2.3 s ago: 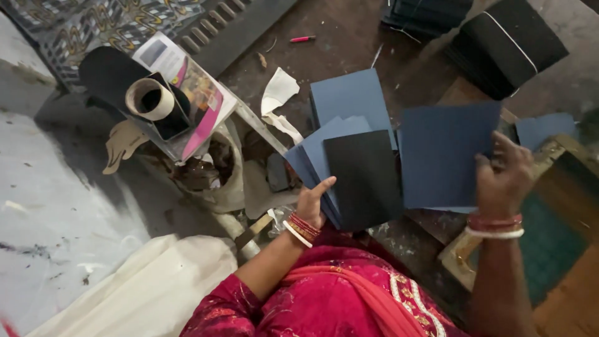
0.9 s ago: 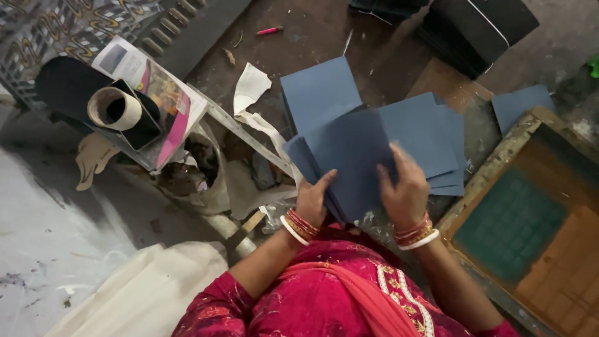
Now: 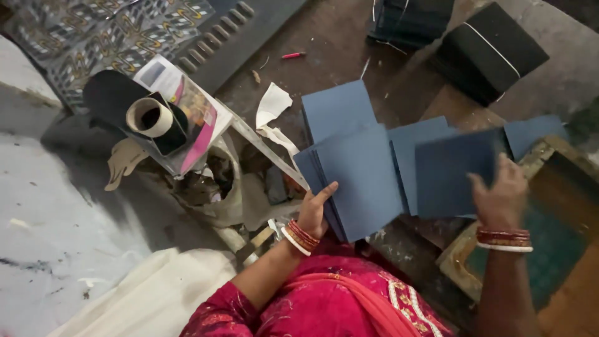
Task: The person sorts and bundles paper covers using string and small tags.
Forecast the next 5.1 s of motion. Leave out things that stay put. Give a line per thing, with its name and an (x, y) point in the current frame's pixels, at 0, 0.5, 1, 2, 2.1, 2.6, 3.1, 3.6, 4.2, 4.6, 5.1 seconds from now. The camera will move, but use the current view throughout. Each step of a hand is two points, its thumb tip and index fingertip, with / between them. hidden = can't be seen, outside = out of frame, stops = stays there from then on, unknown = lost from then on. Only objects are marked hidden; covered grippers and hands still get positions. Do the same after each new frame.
fanned bunch of blue and black covers: (351, 183) (385, 183) (363, 181) (359, 178) (359, 179) (351, 178) (354, 172) (368, 175) (365, 185) (357, 174) (356, 177)
blue paper cover: hidden hidden hidden (362, 175) (362, 176) (433, 157) hidden hidden hidden hidden hidden
black and blue paper cover: hidden hidden hidden hidden hidden (354, 177) (427, 155) (437, 156) hidden hidden hidden
black and blue paper cover: hidden hidden hidden hidden hidden hidden hidden hidden (365, 185) (423, 153) (437, 155)
left hand: (335, 185)/(339, 177) (366, 198)/(363, 167) (351, 187)/(357, 181) (349, 194)/(357, 182) (350, 193)/(356, 182) (337, 180)/(341, 173) (339, 181)/(340, 171) (358, 186)/(365, 184) (343, 186)/(347, 181) (341, 182)/(346, 177) (341, 181)/(341, 179)
right hand: (470, 176)/(494, 155) (407, 189)/(420, 167) (429, 175)/(437, 153) (380, 186)/(396, 167) (382, 186)/(391, 170) (466, 164)/(467, 147) (454, 174)/(454, 155) (390, 184)/(401, 168) (428, 167)/(452, 149) (444, 174)/(448, 162) (412, 179)/(422, 163)

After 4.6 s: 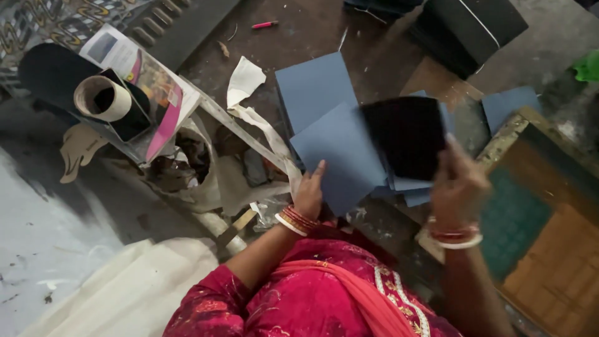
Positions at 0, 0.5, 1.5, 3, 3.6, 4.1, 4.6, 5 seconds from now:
stack of blue paper covers: (412, 187) (412, 187) (414, 142) (447, 164) (450, 144) (438, 156) (450, 144) (448, 153)
black and blue paper cover: (404, 137) (419, 138) hidden hidden hidden hidden hidden hidden
left hand: (322, 168)/(326, 162) (322, 168)/(322, 165) (383, 161)/(362, 150) (425, 163)/(388, 110) (401, 150)/(386, 120) (398, 156)/(384, 113) (410, 144)/(415, 109) (405, 155)/(424, 120)
right hand: (427, 158)/(430, 145) (394, 164)/(404, 147) (440, 133)/(468, 124) (446, 156)/(463, 122) (467, 155)/(463, 139) (452, 174)/(485, 131) (471, 162)/(495, 133) (460, 170)/(481, 144)

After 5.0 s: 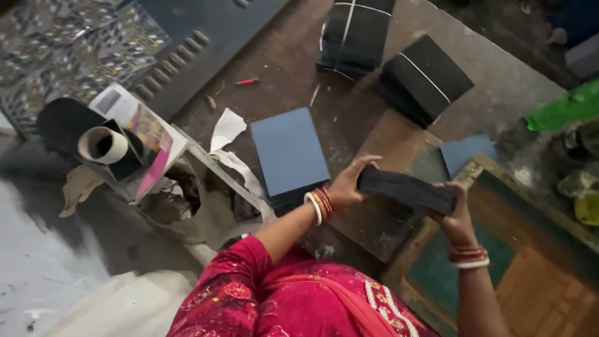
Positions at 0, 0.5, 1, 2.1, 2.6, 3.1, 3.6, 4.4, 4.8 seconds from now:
stack of blue paper covers: (406, 190) (401, 167) (299, 70) (291, 88) stops
thick stack of blue and black covers: (289, 152) (289, 152) (289, 152) (289, 152) (289, 152) (289, 152) (289, 152) (305, 170) (305, 173)
single blue paper cover: (467, 152) (467, 152) (467, 152) (462, 169) (361, 127) (302, 86) (290, 86) stops
left hand: (371, 192)/(383, 161) (357, 167)/(364, 139) (274, 73)/(267, 57) (250, 121)/(238, 106) (330, 133)/(334, 105) (252, 93)/(230, 71) (270, 162)/(260, 155) (295, 179)/(293, 170) (297, 184)/(293, 175)
right hand: (426, 207)/(442, 183) (411, 188)/(407, 178) (321, 84)/(324, 75) (480, 154)/(493, 149) (374, 120)/(373, 107) (336, 93)/(337, 87) (326, 106)/(336, 99) (325, 168)/(329, 160) (323, 175)/(339, 152)

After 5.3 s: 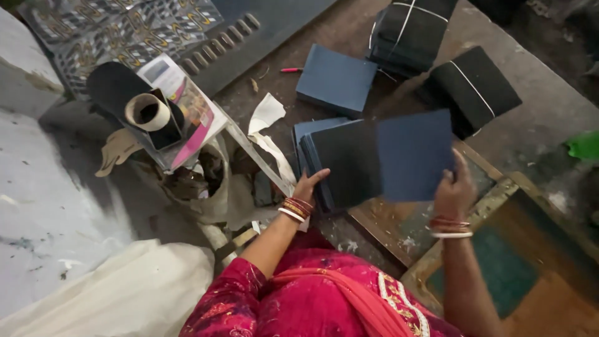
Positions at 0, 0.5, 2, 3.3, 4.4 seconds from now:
blue paper cover: (416, 155) (429, 153) hidden hidden hidden
black and blue paper cover: (348, 164) (381, 152) hidden hidden hidden
right hand: (439, 171)/(446, 149) (408, 164)/(413, 151) (472, 151)/(477, 145) (432, 159)/(435, 150) (365, 175)/(381, 155)

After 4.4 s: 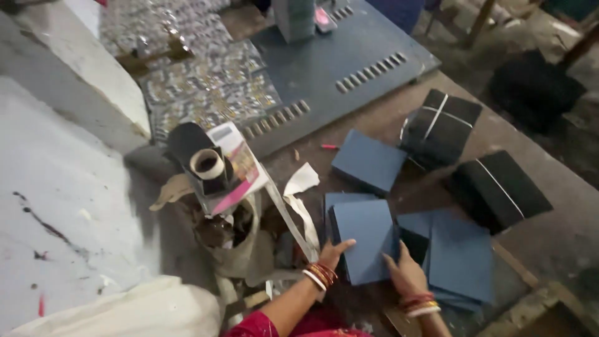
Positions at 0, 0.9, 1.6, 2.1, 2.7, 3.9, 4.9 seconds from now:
left hand: (351, 239)/(348, 230) (352, 242)/(348, 239) (355, 245)/(351, 235) (357, 244)/(354, 234) (349, 245)/(352, 243) (352, 256)/(346, 243) (349, 250)/(346, 243)
right hand: (387, 255)/(406, 238) (413, 247)/(422, 230) (401, 245)/(403, 241) (371, 255)/(379, 239) (358, 263)/(363, 251) (475, 254)/(480, 236) (452, 259)/(451, 253)

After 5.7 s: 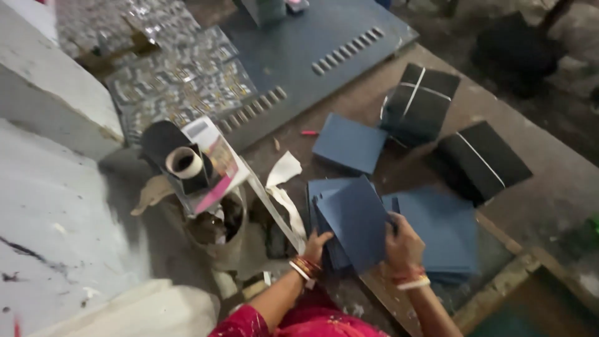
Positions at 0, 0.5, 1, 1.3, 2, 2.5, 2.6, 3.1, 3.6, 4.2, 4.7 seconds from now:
thick stack of blue and black covers: (343, 225) (356, 226) stops
black and blue paper cover: hidden hidden hidden (357, 226) (473, 199) (425, 219) (426, 223) (428, 223) (429, 217) (420, 223) (422, 224)
right hand: (387, 223)/(393, 211) (407, 234)/(423, 216) (445, 221)/(448, 216) (388, 235)/(397, 226) (492, 226)/(502, 209) (438, 229)/(440, 223) (448, 229)/(465, 221) (449, 233)/(472, 228) (454, 221)/(459, 220) (441, 229)/(459, 218) (442, 230)/(464, 225)

